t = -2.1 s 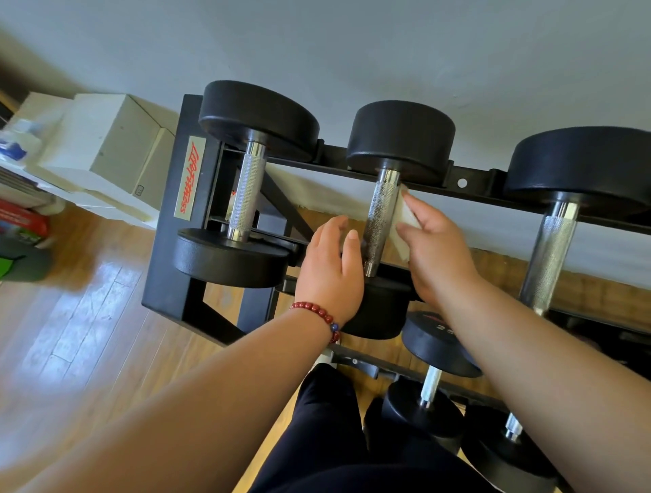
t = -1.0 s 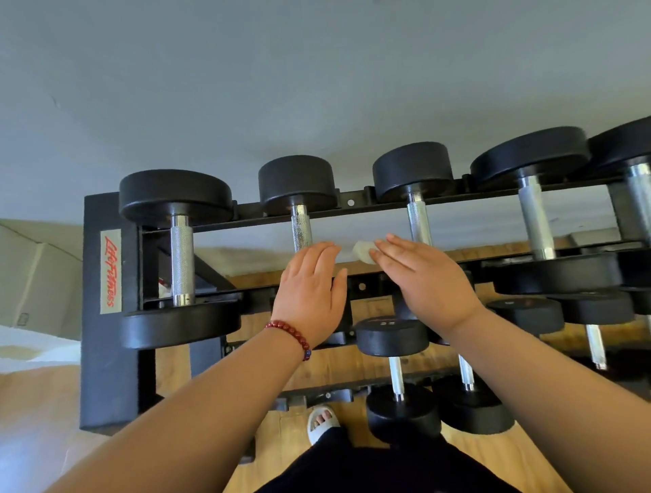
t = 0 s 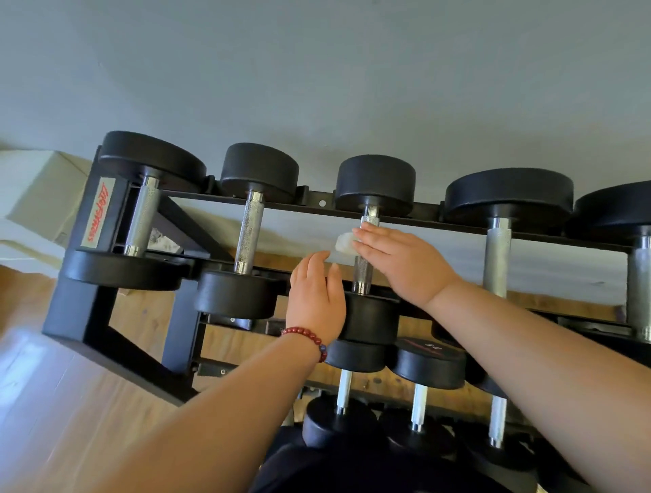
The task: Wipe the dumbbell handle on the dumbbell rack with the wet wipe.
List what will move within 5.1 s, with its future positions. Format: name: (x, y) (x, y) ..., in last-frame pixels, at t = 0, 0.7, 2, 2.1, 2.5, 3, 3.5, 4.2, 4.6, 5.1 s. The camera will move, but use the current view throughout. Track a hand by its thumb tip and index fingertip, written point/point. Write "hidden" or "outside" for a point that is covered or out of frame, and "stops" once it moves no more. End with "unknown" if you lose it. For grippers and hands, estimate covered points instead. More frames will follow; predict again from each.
white wet wipe: (347, 244) (345, 241) (351, 218) (348, 232) (346, 260) (347, 242) (348, 259) (350, 248) (346, 263) (348, 253)
right hand: (382, 258)/(358, 243) (383, 249)/(359, 242) (398, 234)/(365, 219) (391, 254)/(359, 237) (381, 267)/(356, 263) (385, 256)/(357, 250) (382, 254)/(360, 259) (381, 251)/(361, 256) (384, 270)/(359, 270) (392, 267)/(360, 257)

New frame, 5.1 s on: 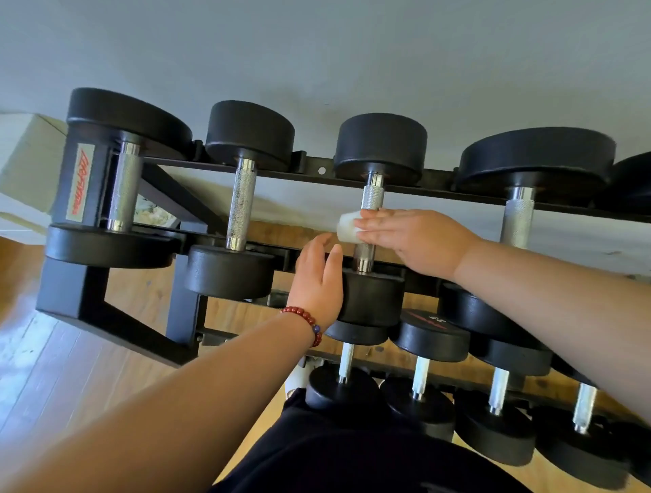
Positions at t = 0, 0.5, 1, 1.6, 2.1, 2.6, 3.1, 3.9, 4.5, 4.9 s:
white wet wipe: (349, 227) (395, 199) (391, 230) (381, 223) (380, 217) (370, 223) (387, 215) (385, 207) (384, 196) (380, 192)
left hand: (334, 245)/(333, 231) (335, 231)/(335, 221) stops
right hand: (397, 242)/(362, 232) (417, 219)/(404, 191) (388, 220)/(378, 206) (382, 208)/(376, 199) (377, 196)/(355, 199) (385, 214)/(386, 204) (388, 209)/(381, 203) (387, 197)/(382, 190) (384, 203)/(384, 186) (380, 205)/(383, 180)

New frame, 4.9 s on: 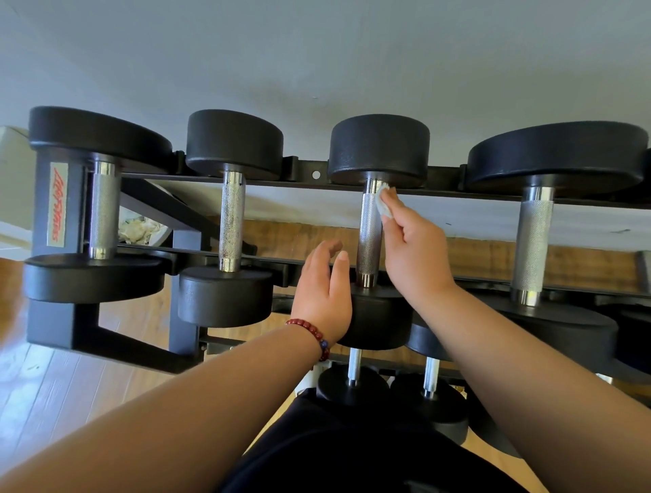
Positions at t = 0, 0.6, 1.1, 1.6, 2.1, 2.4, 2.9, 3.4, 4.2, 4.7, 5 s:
white wet wipe: (382, 201) (388, 213) (384, 230) (385, 242) (389, 264) (389, 266) (393, 256) (355, 237) (349, 215) (351, 199) (351, 204)
left hand: (339, 252)/(340, 237) (340, 252)/(340, 236) (339, 252)/(339, 235) (339, 252)/(339, 236) (338, 251)/(338, 236) (337, 251)/(338, 236) (338, 251)/(341, 236) (345, 229)/(348, 229) (353, 209)/(361, 218) (356, 185)/(361, 202) (347, 199)/(356, 204)
right hand: (383, 216)/(385, 187) (384, 214)/(381, 200) (385, 220)/(379, 209) (387, 228)/(382, 216) (383, 255)/(367, 253) (379, 259)/(369, 250) (398, 250)/(386, 241) (378, 222)/(378, 209) (365, 261)/(380, 237) (370, 263)/(380, 244) (372, 263)/(379, 246)

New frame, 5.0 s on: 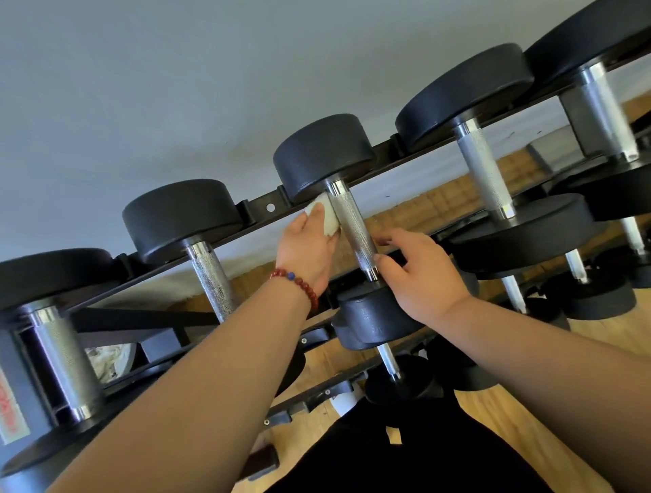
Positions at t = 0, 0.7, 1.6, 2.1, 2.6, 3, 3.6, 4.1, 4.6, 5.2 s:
white wet wipe: (323, 212) (333, 238) (345, 252) (324, 208) (333, 224) (334, 231) (330, 227) (339, 245) (342, 247) (343, 265)
left hand: (318, 210)/(329, 210) (328, 231)/(338, 231) (343, 244)/(355, 249) (326, 200)/(341, 197) (333, 211)/(344, 212) (338, 230)/(348, 225) (332, 231)/(342, 218) (343, 254)/(357, 241) (343, 258)/(356, 243) (339, 276)/(355, 259)
right hand: (375, 252)/(369, 235) (377, 254)/(366, 238) (377, 255)/(369, 238) (382, 253)/(371, 237) (381, 252)/(371, 235) (382, 251)/(371, 235) (381, 250)/(371, 235) (381, 251)/(371, 234) (374, 262)/(368, 241) (372, 271)/(372, 256)

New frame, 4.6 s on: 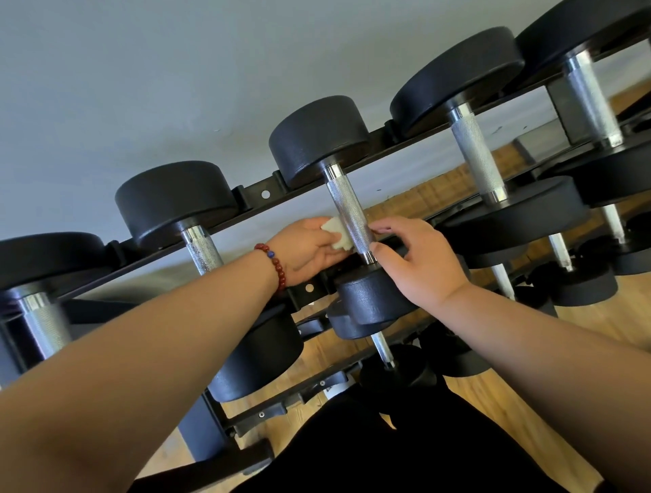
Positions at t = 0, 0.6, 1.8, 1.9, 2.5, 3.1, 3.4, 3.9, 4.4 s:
white wet wipe: (339, 232) (340, 248) (449, 247) (455, 247) (485, 196) (469, 151) (458, 135) (455, 147) (460, 129)
left hand: (340, 242)/(352, 227) (336, 260)/(352, 242) (430, 307)/(438, 248) (438, 309)/(443, 248) (465, 215)/(475, 159) (465, 159)/(464, 135) (461, 138)/(470, 130) (450, 147)/(464, 140) (456, 128)/(477, 128)
right hand: (372, 243)/(365, 224) (370, 252)/(371, 237) (518, 244)/(512, 209) (529, 240)/(521, 204) (545, 198)/(525, 170) (536, 176)/(516, 152) (533, 177)/(520, 142) (526, 178)/(512, 150) (525, 180)/(512, 154)

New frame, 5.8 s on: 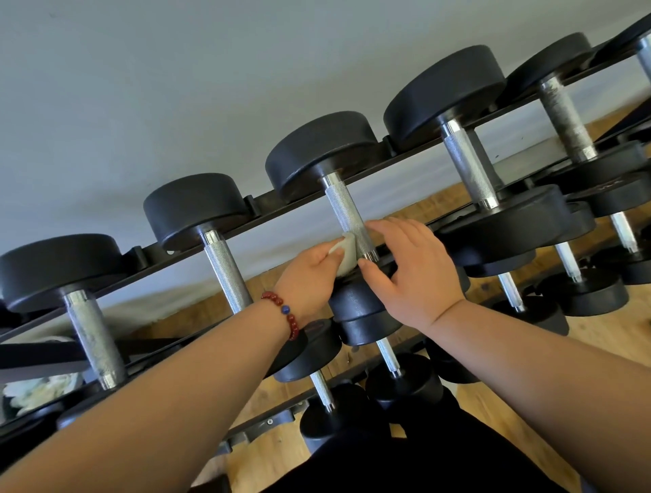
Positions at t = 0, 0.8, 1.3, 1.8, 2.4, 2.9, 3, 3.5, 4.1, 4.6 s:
white wet wipe: (345, 254) (344, 257) (351, 188) (361, 202) (360, 202) (357, 205) (357, 202) (372, 233) (377, 248) (374, 243)
left hand: (340, 245)/(353, 248) (340, 249)/(353, 255) (331, 211)/(343, 161) (334, 236)/(353, 199) (330, 224)/(352, 190) (322, 217)/(355, 185) (326, 220)/(355, 186) (342, 249)/(365, 226) (349, 261)/(379, 242) (349, 253)/(374, 232)
right hand: (362, 256)/(367, 226) (361, 257)/(366, 226) (363, 255)/(369, 221) (368, 246)/(382, 204) (369, 248)/(380, 209) (371, 247)/(381, 210) (370, 247)/(380, 210) (379, 256)/(377, 229) (393, 255)/(393, 253) (393, 256)/(392, 254)

